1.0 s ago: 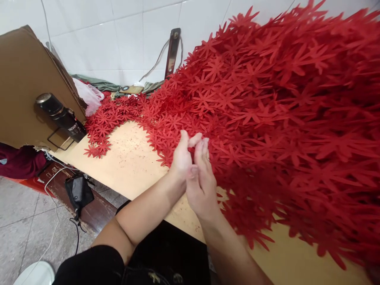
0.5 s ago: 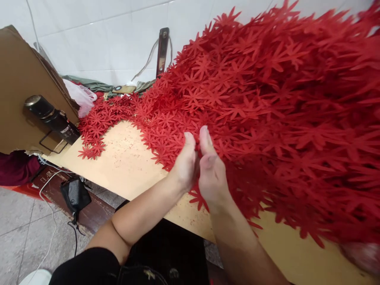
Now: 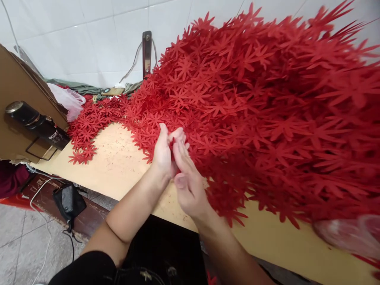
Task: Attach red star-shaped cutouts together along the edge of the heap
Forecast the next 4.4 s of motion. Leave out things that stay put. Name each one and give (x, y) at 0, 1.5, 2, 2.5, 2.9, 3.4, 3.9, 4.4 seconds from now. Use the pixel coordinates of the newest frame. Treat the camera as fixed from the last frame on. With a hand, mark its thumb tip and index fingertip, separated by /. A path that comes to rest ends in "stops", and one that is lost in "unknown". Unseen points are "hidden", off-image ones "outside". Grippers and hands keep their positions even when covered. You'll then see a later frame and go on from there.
stack of red star-shaped cutouts: (172, 147) (184, 151) (167, 153) (169, 150) (170, 148) (179, 148) (188, 148) (185, 147)
right hand: (178, 170)/(176, 138) (178, 160)/(180, 131) (169, 162)/(175, 134) (167, 160)/(170, 135) (171, 153)/(174, 131) (173, 147)/(169, 129) (229, 124)/(189, 132) (189, 151)/(190, 143)

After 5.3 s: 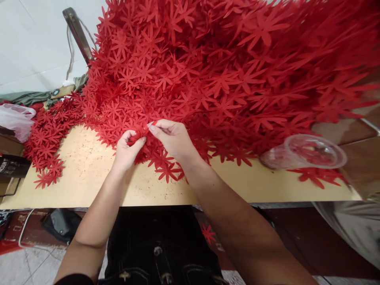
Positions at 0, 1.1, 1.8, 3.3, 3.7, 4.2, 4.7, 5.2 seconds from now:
red star-shaped cutout: hidden hidden hidden hidden (153, 126) (165, 114) (159, 119) (165, 108)
left hand: (149, 138)/(141, 138) (149, 137)/(143, 135) (138, 132)/(134, 126) (145, 135)/(141, 135) (141, 133)/(138, 135) stops
right hand: (145, 128)/(149, 135) (148, 123)/(151, 128) (146, 127)/(148, 119) (145, 125)/(149, 128) (148, 121)/(152, 125) (164, 113)/(169, 112) (156, 114)/(162, 128) (163, 105)/(166, 121)

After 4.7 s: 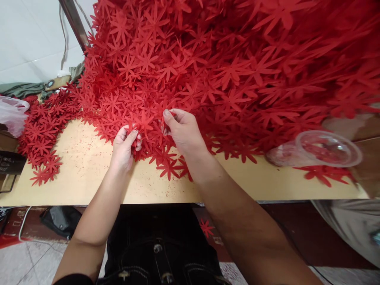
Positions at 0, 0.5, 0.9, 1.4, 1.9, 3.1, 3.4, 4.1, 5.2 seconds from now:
stack of red star-shaped cutouts: (142, 124) (143, 124) (142, 125) (143, 128) (145, 131) (146, 133) (142, 138) (148, 134) (145, 137)
red star-shaped cutout: (162, 113) (168, 101) hidden hidden hidden hidden hidden hidden hidden
left hand: (141, 129)/(135, 131) (142, 130)/(136, 131) (141, 130)/(136, 131) (141, 128)/(136, 131) (147, 131)/(139, 136) (146, 131)/(141, 131) (145, 127)/(139, 135) (151, 134)/(145, 131) (147, 131)/(142, 124)
right hand: (159, 108)/(165, 123) (166, 98)/(168, 115) (169, 101)/(169, 92) (146, 122)/(154, 130) (148, 115)/(160, 136) (145, 118)/(149, 126) (164, 105)/(159, 117) (153, 116)/(156, 127) (155, 121)/(160, 105)

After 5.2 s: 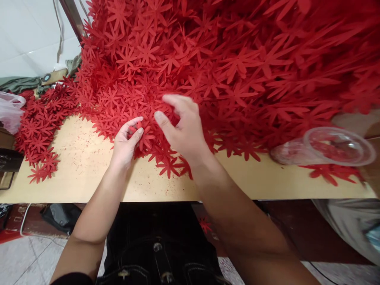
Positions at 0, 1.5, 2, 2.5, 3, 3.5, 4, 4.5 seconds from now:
stack of red star-shaped cutouts: (144, 135) (146, 129) (145, 131) (147, 130) (138, 129) (144, 132) (143, 131) (137, 129)
left hand: (145, 128)/(141, 120) (149, 128)/(143, 130) (143, 125)/(143, 131) (148, 128)/(144, 121) (139, 123)/(133, 128) (147, 127)/(142, 125) (146, 127)/(139, 126) (136, 123)/(128, 133)
right hand: (154, 117)/(160, 100) (169, 97)/(168, 114) (144, 123)/(146, 125) (150, 112)/(167, 130) (166, 103)/(170, 119) (146, 120)/(148, 125) (140, 121)/(151, 131) (135, 127)/(146, 131)

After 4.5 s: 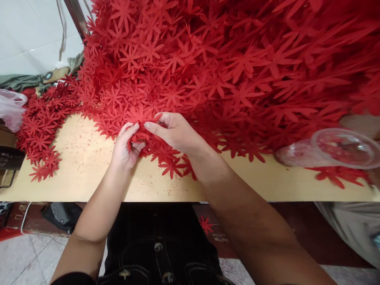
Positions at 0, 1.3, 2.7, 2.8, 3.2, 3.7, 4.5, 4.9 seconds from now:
stack of red star-shaped cutouts: (141, 128) (147, 127) (167, 108) (167, 109) (163, 110) (154, 126) (150, 120) (170, 104)
red star-shaped cutout: hidden hidden (147, 123) (147, 124) (148, 169) stops
left hand: (140, 122)/(132, 131) (145, 122)/(149, 133) (152, 125)/(144, 118) (151, 125)/(145, 121) (147, 123)/(139, 107) (154, 124)/(152, 122) (155, 122)/(145, 130) (152, 122)/(146, 130)
right hand: (140, 126)/(150, 130) (144, 119)/(149, 124) (172, 100)/(173, 104) (174, 99)/(175, 107) (167, 106)/(173, 108) (154, 123)/(162, 126) (149, 128)/(155, 121) (170, 107)/(173, 110)

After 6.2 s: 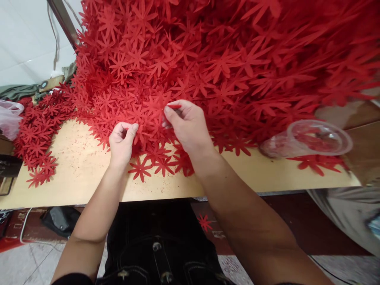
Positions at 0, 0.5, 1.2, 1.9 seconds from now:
stack of red star-shaped cutouts: (159, 109) (150, 123) hidden hidden
left hand: (139, 123)/(134, 131) (149, 125)/(149, 120) (125, 124)/(116, 119) (145, 149)/(133, 126)
right hand: (158, 109)/(162, 112) (144, 118)/(161, 130) (186, 116)/(192, 113) (143, 161)/(149, 118)

